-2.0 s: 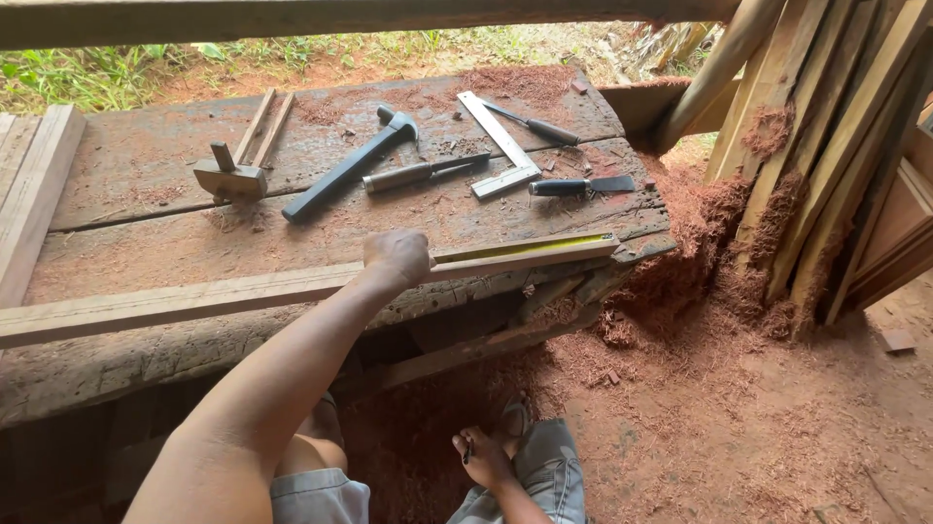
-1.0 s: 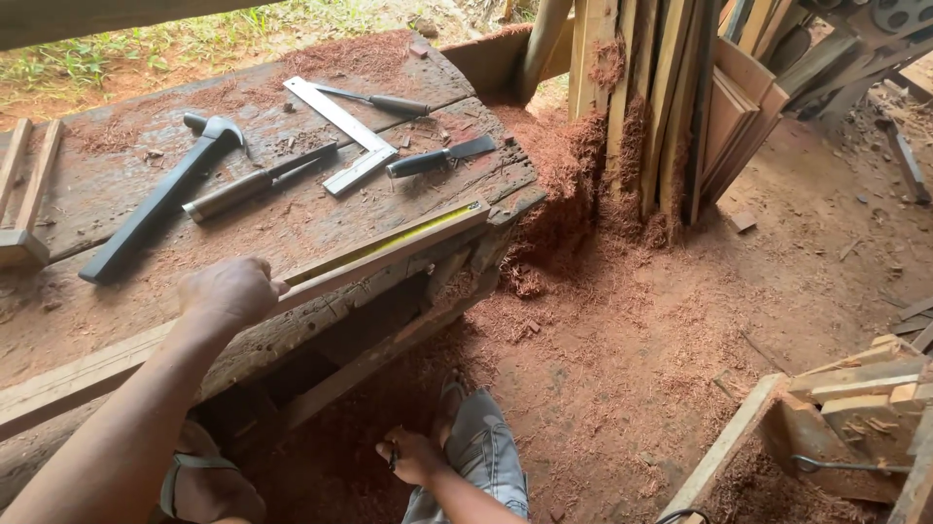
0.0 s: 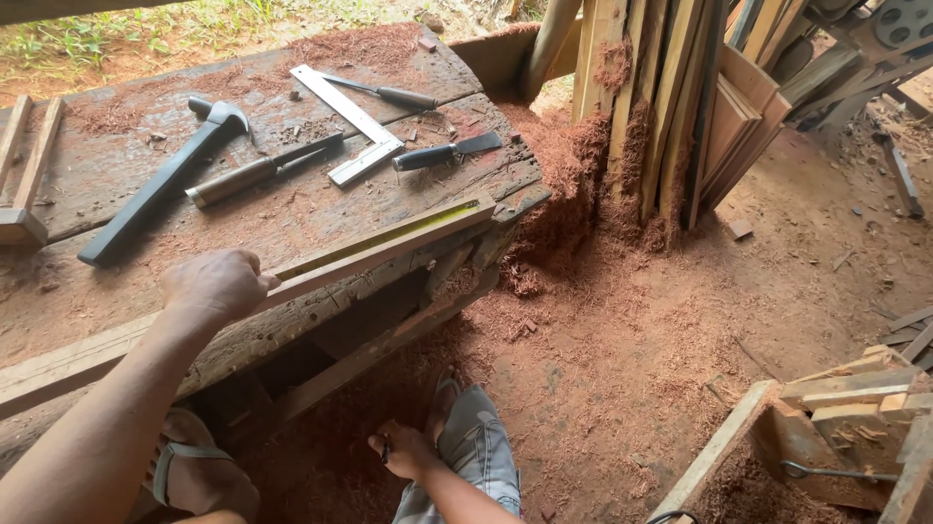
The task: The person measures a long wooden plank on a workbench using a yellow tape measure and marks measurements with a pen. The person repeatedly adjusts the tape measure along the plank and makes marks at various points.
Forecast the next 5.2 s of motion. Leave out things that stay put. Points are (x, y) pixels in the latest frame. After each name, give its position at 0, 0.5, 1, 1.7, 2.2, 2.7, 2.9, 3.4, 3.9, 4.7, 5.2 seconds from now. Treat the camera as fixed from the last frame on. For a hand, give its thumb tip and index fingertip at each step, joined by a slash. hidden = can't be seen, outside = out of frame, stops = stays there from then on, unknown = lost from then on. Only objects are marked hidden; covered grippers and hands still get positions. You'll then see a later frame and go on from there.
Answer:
yellow tape measure: (332, 255) (333, 257) (334, 258) (344, 258) (338, 262) (310, 274) stops
silver pen: (385, 450) (389, 449) (390, 447) (404, 437) (403, 257) (366, 251) stops
left hand: (281, 280)/(255, 291) (285, 282)/(259, 290) (275, 280)/(259, 283) (273, 273)/(268, 290) (272, 271)/(273, 291) (276, 275)/(273, 285) (279, 278)/(275, 281) (283, 280)/(275, 286) stops
right hand: (369, 436)/(377, 433) (372, 436)/(379, 433) (370, 437)/(377, 433) (382, 427)/(384, 418) (368, 269)/(362, 270) (334, 260)/(336, 263) stops

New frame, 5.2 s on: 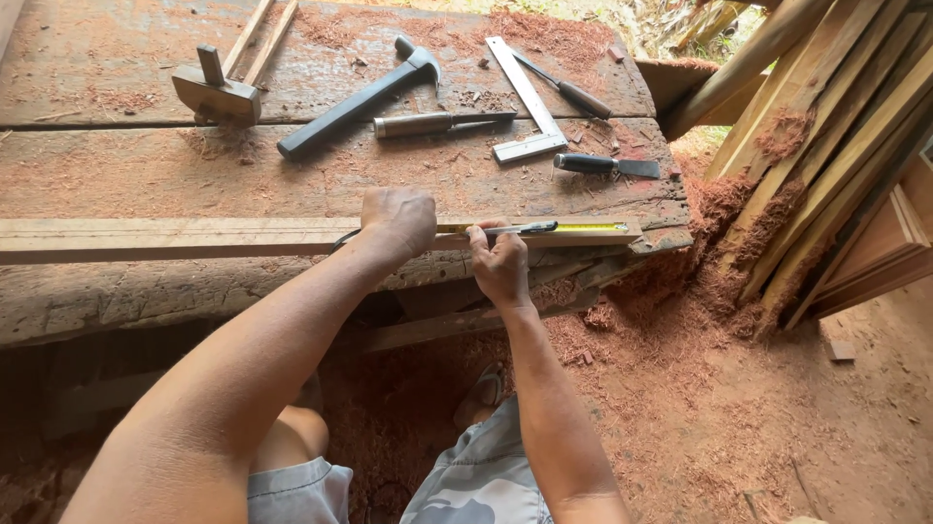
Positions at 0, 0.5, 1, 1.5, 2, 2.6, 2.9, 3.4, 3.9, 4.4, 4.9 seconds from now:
yellow tape measure: (455, 229) (491, 232) (477, 228) (284, 233) (290, 244) (288, 245) (292, 242) (293, 241) (276, 249) (354, 246) (429, 238)
silver pen: (510, 230) (579, 256) (516, 281) (453, 306) (429, 300) (421, 302) (427, 301) (426, 302) (349, 272) (422, 270) (487, 257)
long wooden plank: (226, 236) (226, 236) (226, 236) (226, 236) (226, 236) (226, 236) (226, 236) (226, 236) (239, 256) (305, 256) (358, 239)
left hand: (429, 223)/(417, 229) (417, 213)/(410, 235) (412, 231)/(384, 234) (192, 247)/(164, 236) (201, 255)/(171, 238) (204, 255)/(176, 237) (205, 250)/(171, 240) (206, 250)/(169, 241) (202, 256)/(168, 245) (296, 262)/(262, 250) (377, 246)/(352, 223)
right hand: (476, 226)/(477, 230) (527, 252)/(524, 259) (460, 397)/(457, 392) (446, 282)/(446, 262) (417, 287)/(423, 255) (413, 291)/(419, 260) (419, 290)/(423, 261) (420, 291)/(426, 262) (325, 269)/(339, 234) (396, 260)/(402, 230) (456, 255)/(466, 224)

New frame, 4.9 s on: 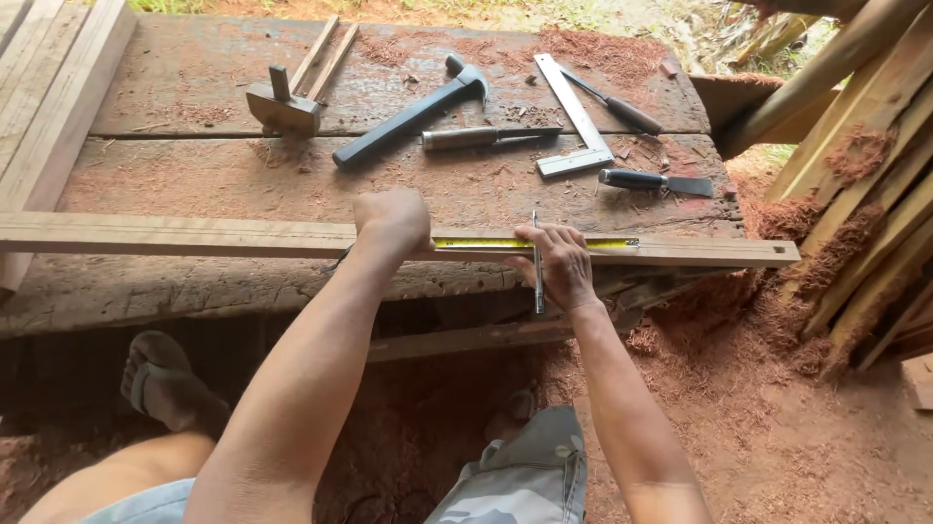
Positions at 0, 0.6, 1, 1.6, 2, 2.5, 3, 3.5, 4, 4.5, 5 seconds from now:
yellow tape measure: (481, 243) (464, 243) (458, 242) (458, 243) (459, 242) (458, 242) (459, 242) (459, 242) (458, 242) (406, 222) (296, 237)
silver pen: (536, 263) (523, 252) (516, 260) (519, 254) (517, 254) (515, 254) (514, 254) (516, 256) (511, 254) (536, 331) (510, 332)
left hand: (433, 249)/(410, 228) (432, 242)/(422, 231) (428, 229)/(419, 237) (429, 230)/(421, 246) (427, 230)/(420, 245) (428, 229)/(420, 247) (425, 232)/(421, 247) (428, 229)/(419, 247) (425, 227)/(418, 244) (342, 224)/(302, 222) (230, 247)/(206, 243)
right hand: (506, 261)/(517, 232) (493, 233)/(482, 225) (481, 250)/(478, 245) (480, 248)/(481, 247) (478, 249)/(478, 248) (478, 250)/(476, 249) (478, 249)/(476, 248) (478, 250)/(475, 248) (478, 245)/(479, 246) (502, 318)/(503, 314) (490, 305)/(488, 290)

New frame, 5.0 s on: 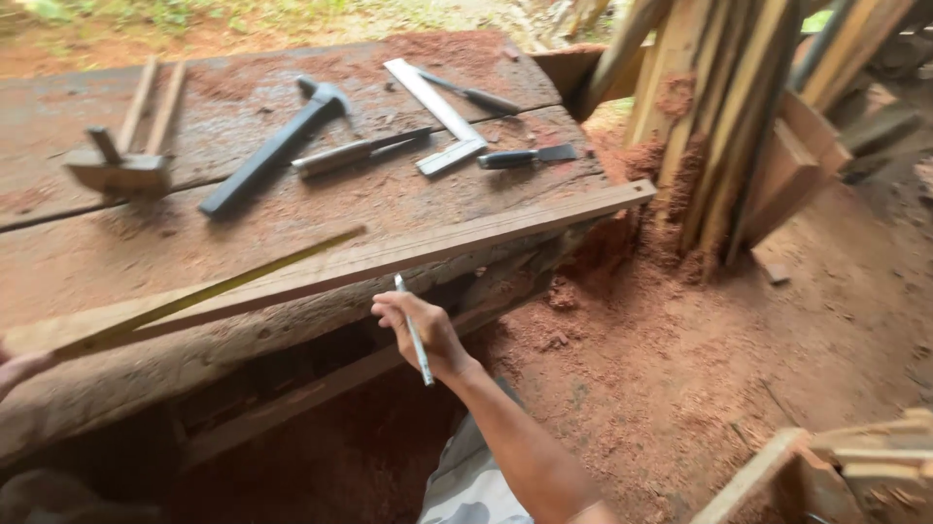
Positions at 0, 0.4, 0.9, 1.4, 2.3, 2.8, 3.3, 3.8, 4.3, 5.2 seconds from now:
yellow tape measure: (168, 309) (195, 309) (199, 311) (198, 308) (392, 249) (439, 222) (521, 211) (521, 212) (521, 213) (529, 213)
silver pen: (414, 330) (360, 353) (351, 334) (349, 334) (427, 445) (419, 413) (414, 413) (417, 412) (414, 413) (421, 409)
left hand: (85, 344)/(52, 349) (82, 345)/(41, 345) (86, 349)/(43, 349) (88, 348)/(46, 354) (325, 264)/(298, 268) (386, 235)/(357, 242) (480, 224)/(454, 226) (478, 227)/(453, 219) stops
right hand: (386, 311)/(380, 298) (335, 347)/(330, 318) (328, 330)/(323, 295) (326, 330)/(320, 294) (411, 414)/(415, 397) (406, 392)/(405, 388) (403, 394)/(401, 393) (407, 391)/(404, 392) (406, 390)/(401, 390) (412, 386)/(407, 385)

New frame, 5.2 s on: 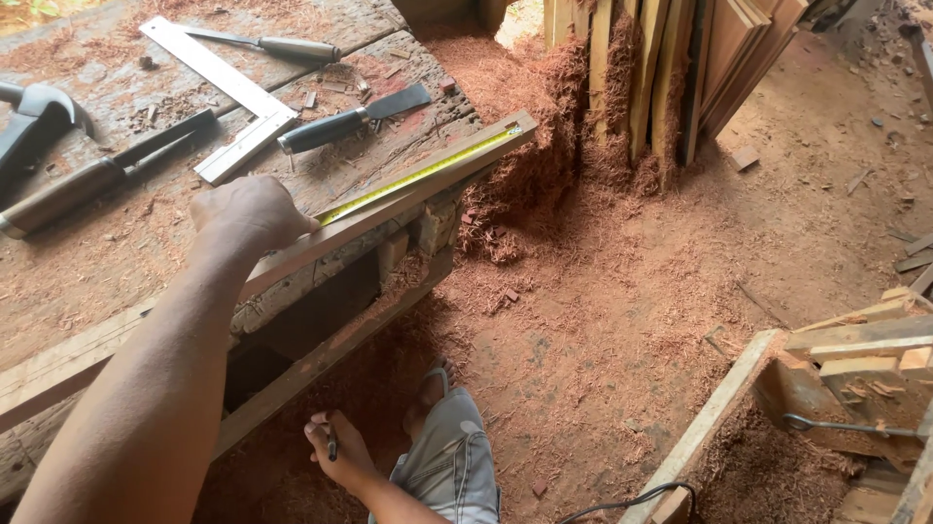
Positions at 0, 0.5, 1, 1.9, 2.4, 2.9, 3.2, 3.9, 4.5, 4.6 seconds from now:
yellow tape measure: (376, 194) (370, 198) (371, 196) (377, 194) (323, 190) (113, 344) (162, 317) (183, 321) (179, 317) (176, 315)
silver pen: (331, 441) (331, 438) (330, 437) (329, 436) (362, 416) (332, 372) (300, 306) (317, 308) stops
left hand: (320, 234)/(279, 229) (287, 225)/(279, 236) (295, 203)/(293, 228) (307, 210)/(298, 235) (266, 226)/(219, 255) outside (49, 389)/(24, 408) (85, 384)/(49, 399) (85, 365)/(57, 382) (88, 362)/(56, 379)
right hand: (309, 423)/(312, 416) (308, 423)/(309, 415) (308, 423)/(310, 416) (304, 420)/(310, 410) (336, 395)/(334, 384) (307, 349)/(314, 325) (286, 292)/(277, 265) (301, 301)/(298, 267) (305, 297)/(295, 269) (303, 293)/(296, 264)

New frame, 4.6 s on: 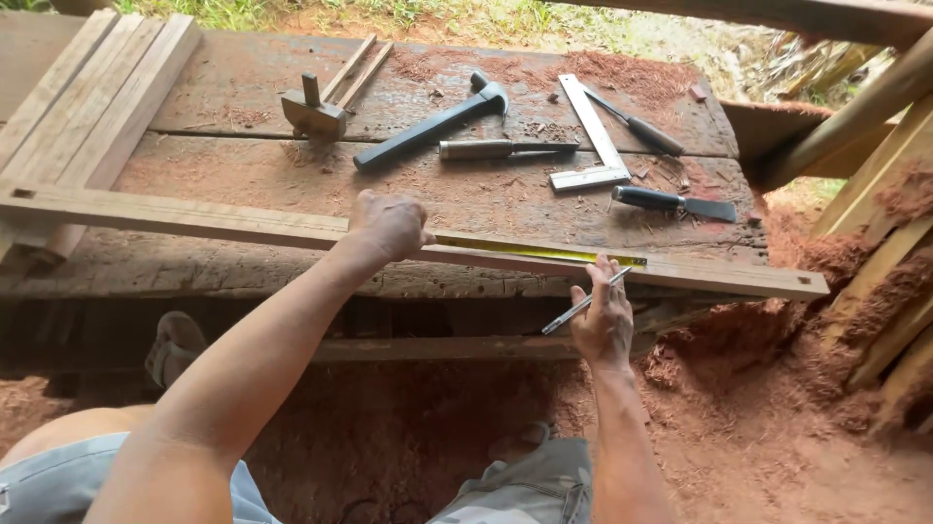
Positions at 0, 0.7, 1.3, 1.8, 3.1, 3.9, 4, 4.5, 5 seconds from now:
yellow tape measure: (496, 246) (489, 249) (310, 254) (319, 249) (327, 241) (317, 247) (307, 247) (281, 249) (283, 248)
silver pen: (585, 301) (587, 298) (401, 302) (408, 301) (438, 301) (413, 257) (372, 256) (365, 240) (358, 246)
left hand: (437, 241)/(413, 239) (425, 246)/(396, 242) (225, 255)/(206, 253) (238, 248)/(216, 243) (244, 236)/(235, 236) (248, 246)/(226, 244) (243, 247)/(220, 245) (240, 249)/(210, 252) (243, 245)/(223, 248)
right hand: (576, 286)/(592, 263) (575, 285)/(589, 261) (388, 296)/(402, 262) (396, 292)/(412, 262) (423, 294)/(431, 266) (380, 233)/(385, 206) (330, 225)/(332, 207) (319, 232)/(317, 226) (317, 242)/(317, 239)

